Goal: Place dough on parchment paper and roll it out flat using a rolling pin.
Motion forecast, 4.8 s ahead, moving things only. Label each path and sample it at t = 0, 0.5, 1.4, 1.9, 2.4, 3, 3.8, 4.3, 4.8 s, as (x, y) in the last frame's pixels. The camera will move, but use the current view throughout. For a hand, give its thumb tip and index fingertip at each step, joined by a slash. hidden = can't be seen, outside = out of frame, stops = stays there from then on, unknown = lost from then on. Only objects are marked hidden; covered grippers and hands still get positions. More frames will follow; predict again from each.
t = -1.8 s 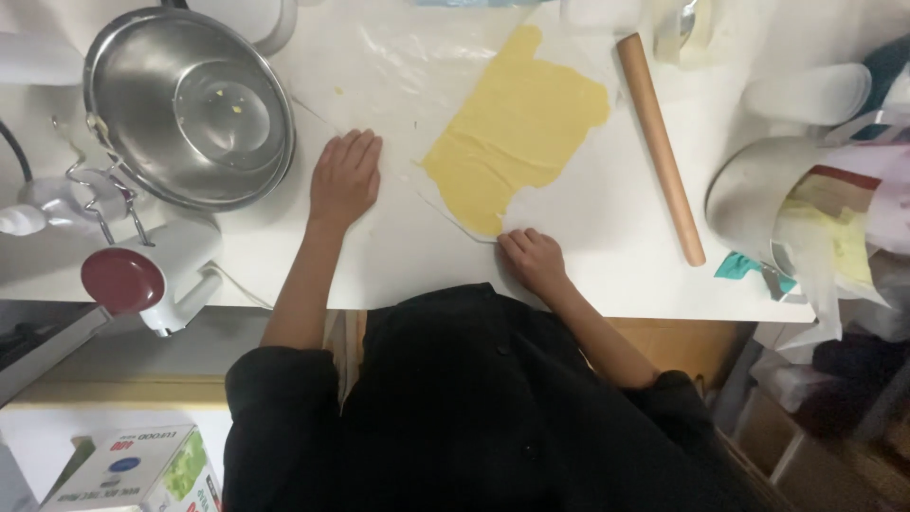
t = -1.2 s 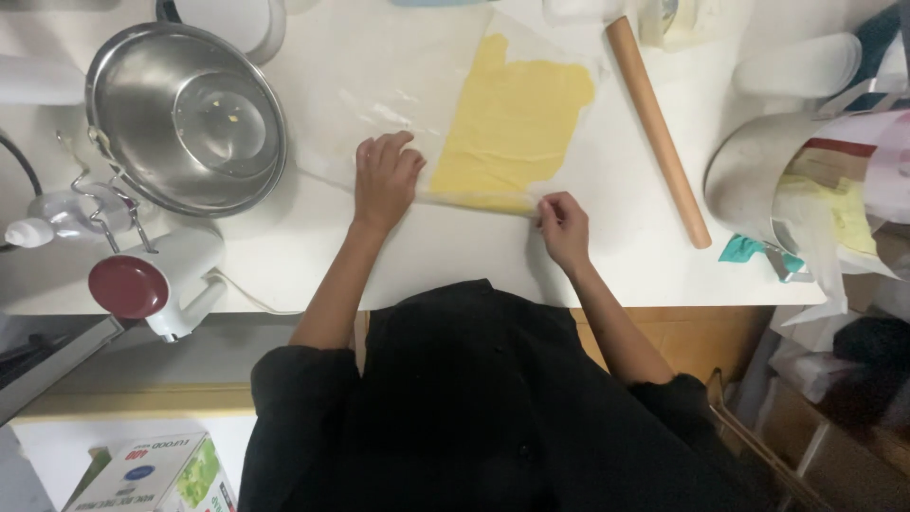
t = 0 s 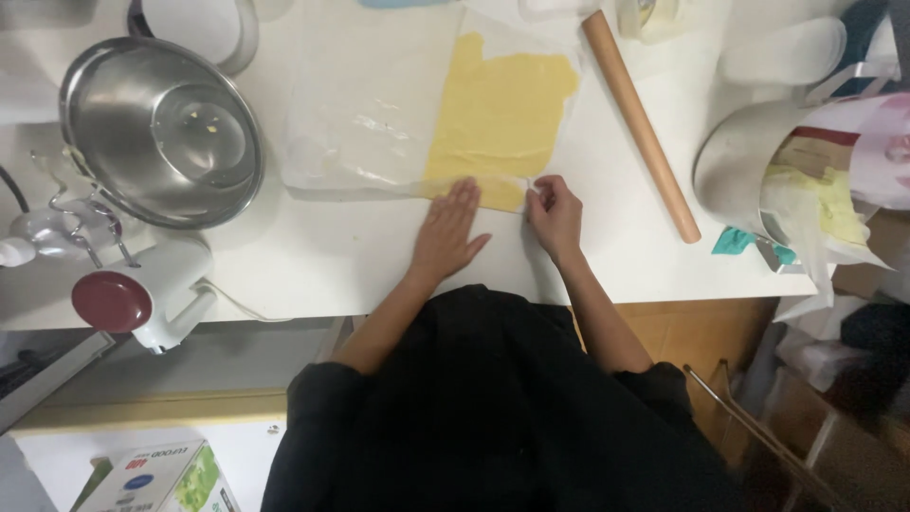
translucent parchment sheet: (434, 102) (439, 104) (438, 122) (437, 143) (437, 149) (440, 162) (438, 174) (441, 175) (446, 187)
flat yellow dough: (499, 122) (503, 123) (498, 145) (497, 172) (502, 173) (504, 174) (502, 186) (505, 186) (506, 197)
left hand: (490, 236)/(476, 188) (416, 205)/(425, 171) (405, 218)/(413, 211) (407, 237)/(413, 227) (505, 270)/(498, 225) (527, 274)/(511, 231) (507, 286)/(496, 248) (473, 269)/(446, 247) (402, 243)/(413, 254)
right hand: (528, 192)/(536, 185) (541, 204)/(545, 201) (547, 234)/(542, 232) (537, 248)/(536, 244) (538, 225)/(542, 226) (542, 227)/(546, 228) (531, 273)/(532, 273) (528, 301)/(521, 293) (530, 310)/(522, 304)

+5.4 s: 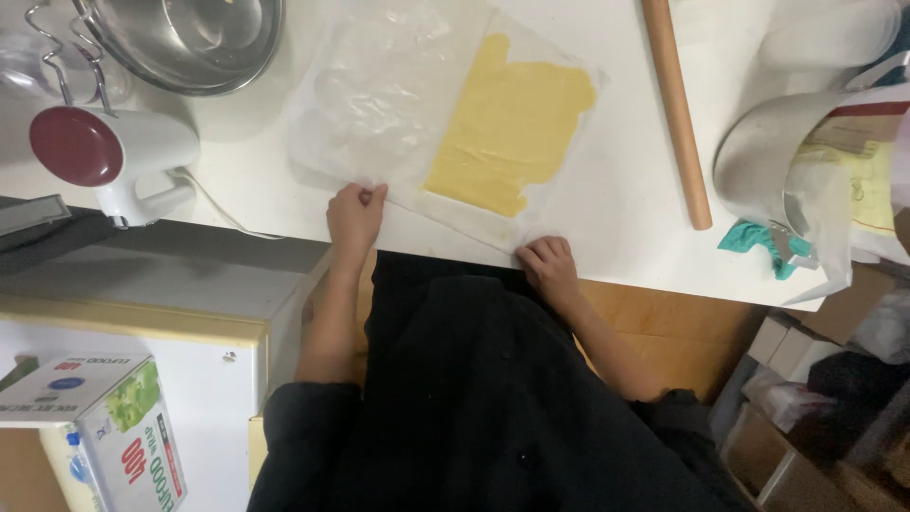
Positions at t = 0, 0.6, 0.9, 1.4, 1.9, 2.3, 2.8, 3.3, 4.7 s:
translucent parchment sheet: (448, 121) (444, 107) (439, 96) (429, 118) (429, 128) stops
flat yellow dough: (509, 131) (494, 123) (500, 114) (489, 125) (491, 134) (498, 138) (485, 137) (485, 135) (492, 130)
left hand: (384, 187)/(371, 198) (429, 7)/outside outside (406, 52)/(419, 45) (375, 98)/(401, 84) (464, 117)/(470, 72) (438, 116)/(434, 66) (427, 109)/(430, 61) (423, 96)/(422, 91)
right hand: (524, 261)/(518, 251) (589, 66)/(597, 59) (593, 57)/(596, 56) (583, 132)/(571, 130) (559, 161)/(550, 146) (460, 130)/(477, 86) (514, 130)/(558, 106) (484, 130)/(516, 93) (557, 135)/(559, 132)

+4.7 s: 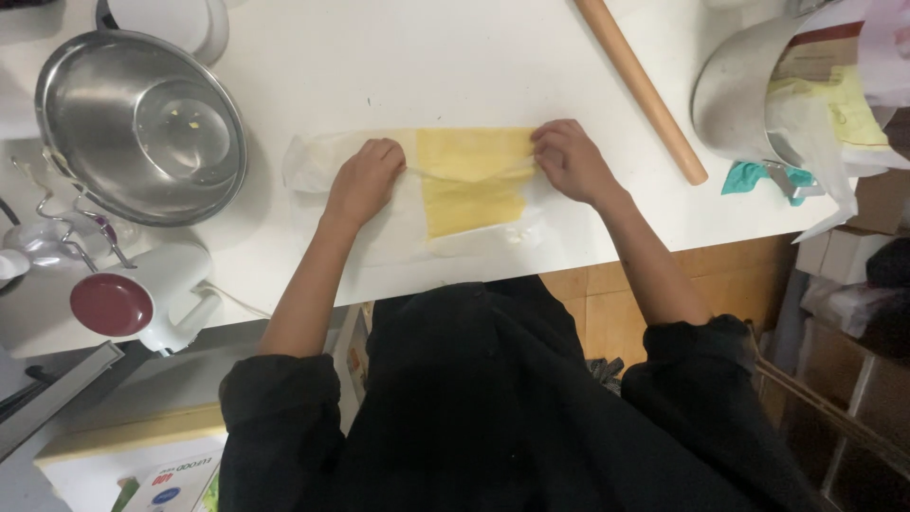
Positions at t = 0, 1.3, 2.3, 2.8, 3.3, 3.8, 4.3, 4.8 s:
translucent parchment sheet: (419, 192) (419, 180) (422, 178) (426, 181) (416, 174) (408, 167) (410, 164) (414, 164)
flat yellow dough: (475, 178) (474, 164) (481, 156) (478, 158) (473, 159) (465, 155) stops
left hand: (401, 168)/(398, 164) (412, 229)/(404, 191) (413, 173)/(415, 166) (415, 172)/(422, 163) (429, 138)/(421, 136) (422, 118)/(415, 115) (420, 98)/(413, 101) (419, 90)/(411, 91)
right hand: (540, 161)/(540, 159) (454, 116)/(452, 113) (431, 200)/(437, 153) (445, 200)/(448, 158) (469, 152)/(472, 147) (467, 140)/(470, 137) (497, 134)/(500, 133) (505, 122)/(509, 118)

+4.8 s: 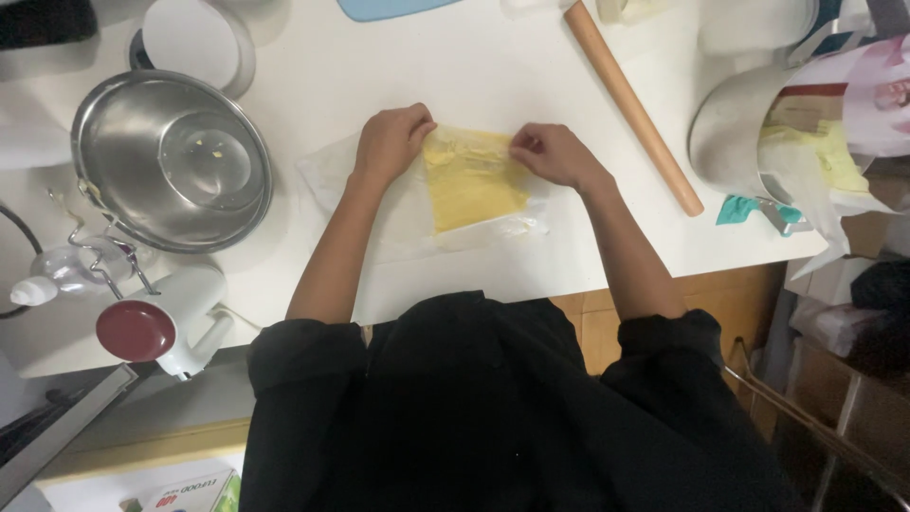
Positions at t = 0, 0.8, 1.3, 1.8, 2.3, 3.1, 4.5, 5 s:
translucent parchment sheet: (427, 192) (422, 188) (424, 187) (422, 186) (425, 184) (427, 180) (420, 150) (447, 135)
flat yellow dough: (476, 178) (482, 167) (479, 169) (481, 169) (483, 167) (476, 162) (478, 147) (480, 169)
left hand: (433, 123)/(425, 124) (504, 217)/(497, 168) (457, 209)/(442, 158) (479, 160)/(476, 162) (467, 168)/(475, 151) (426, 205)/(427, 163) (382, 151)/(375, 151) (381, 128)/(355, 91)
right hand: (514, 153)/(517, 149) (522, 186)/(521, 180) (521, 181)/(521, 176) (518, 144)/(515, 141) (522, 138)/(519, 137) (526, 144)/(525, 141) (545, 133)/(549, 135) (532, 212)/(532, 216)

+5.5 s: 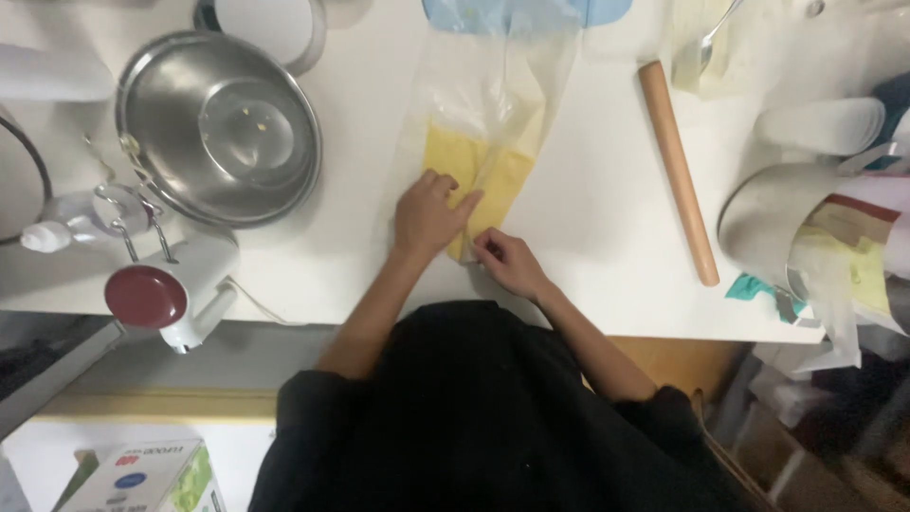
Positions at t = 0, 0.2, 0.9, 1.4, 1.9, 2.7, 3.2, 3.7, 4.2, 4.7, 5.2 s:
translucent parchment sheet: (483, 128) (475, 129) (469, 129) (461, 147) (461, 175) (458, 207) (477, 263) (494, 267) (502, 231) (480, 226) (473, 211)
flat yellow dough: (476, 182) (464, 178) (460, 185) (427, 184) (412, 197) (409, 216) (430, 271) (458, 282) (478, 271) (469, 269) (459, 253)
left hand: (476, 192)/(455, 193) (474, 220)/(454, 224) (452, 218)/(444, 227) (404, 214)/(398, 226) (395, 245)/(400, 234) (375, 306)/(380, 289) (416, 365)/(420, 356) (456, 215)/(448, 211) (418, 212)/(410, 214) (394, 225)/(386, 229) (388, 241)/(380, 243)
right hand: (480, 250)/(483, 253) (477, 246)/(478, 249) (478, 204)/(473, 165) (496, 171)/(489, 152) (491, 220)/(490, 215) (504, 273)/(505, 270) (527, 314)/(523, 311) (545, 330)/(541, 325) (609, 267)/(597, 253) (557, 249)/(567, 221) (568, 216)/(576, 218)

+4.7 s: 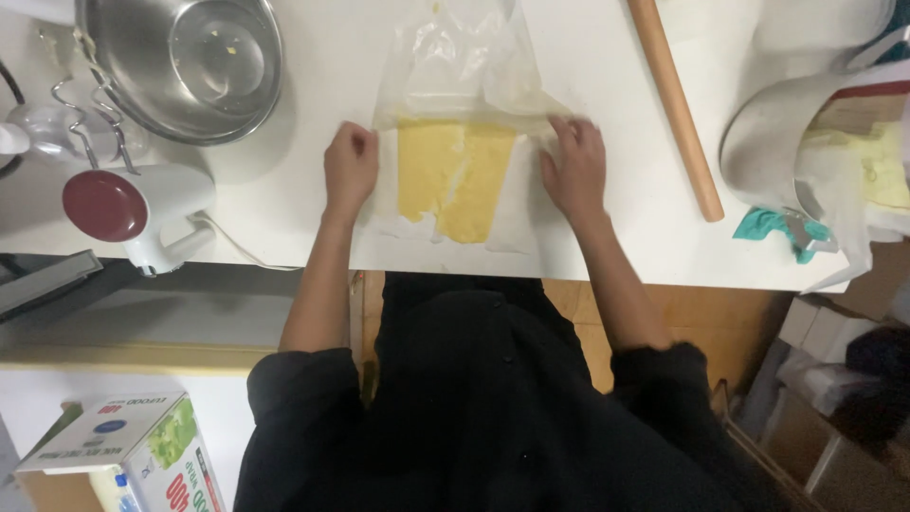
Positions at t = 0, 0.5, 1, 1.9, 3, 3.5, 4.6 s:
translucent parchment sheet: (462, 131) (457, 122) (462, 121) (494, 110) (486, 118) (476, 126) (464, 133)
flat yellow dough: (454, 179) (445, 168) (449, 168) (470, 150) (469, 155) (459, 169) (464, 180)
left hand: (375, 133)/(368, 141) (371, 154)/(364, 159) (380, 164)/(379, 159) (499, 174)/(490, 130) (502, 193)/(505, 146) (473, 186)/(468, 171) (421, 170)/(420, 170)
right hand: (545, 154)/(553, 119) (557, 125)/(567, 129) (550, 157)/(571, 148) (503, 148)/(511, 140) (519, 127)/(526, 130) (480, 158)/(485, 160) (539, 123)/(543, 125)

